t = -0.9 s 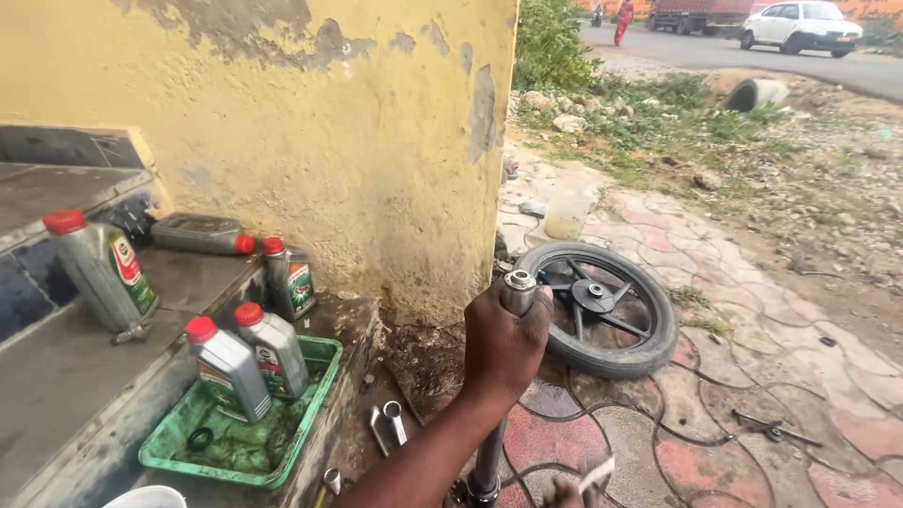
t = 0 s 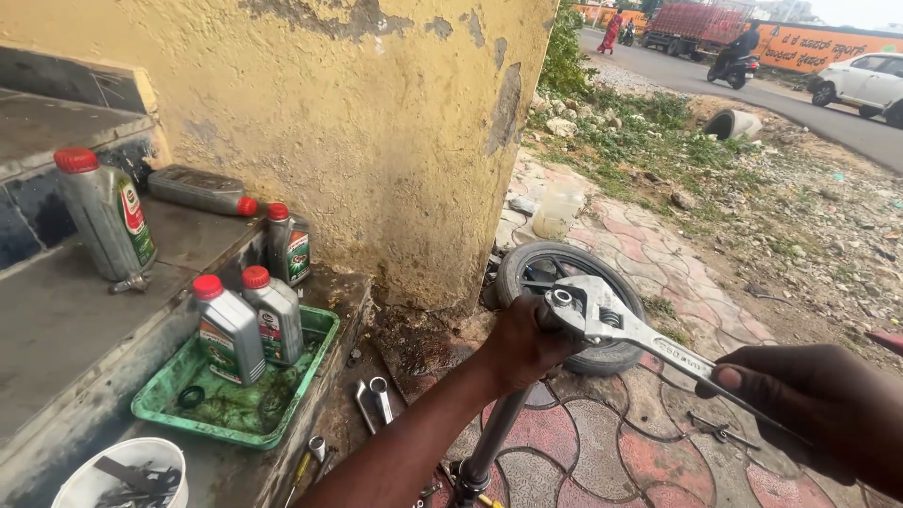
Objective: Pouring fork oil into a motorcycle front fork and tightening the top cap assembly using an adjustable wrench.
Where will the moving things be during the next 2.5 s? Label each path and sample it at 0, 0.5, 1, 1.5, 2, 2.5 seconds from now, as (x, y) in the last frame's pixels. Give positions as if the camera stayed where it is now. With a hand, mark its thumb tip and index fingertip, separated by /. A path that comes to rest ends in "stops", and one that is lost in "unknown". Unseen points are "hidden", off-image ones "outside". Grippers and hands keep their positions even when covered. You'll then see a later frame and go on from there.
silver adjustable wrench: (691, 364) (707, 382) (693, 360) (682, 372) (656, 362) (677, 373)
left hand: (583, 344)/(574, 348) (599, 350)/(599, 336) (605, 319)/(587, 235) (589, 303)/(597, 281) (544, 273)/(579, 247) (570, 265)/(610, 277)
right hand: (720, 367)/(724, 398) (743, 387)/(743, 419) (712, 356)/(706, 372) (686, 364)/(679, 366) (669, 359)/(632, 336) (702, 377)/(652, 344)

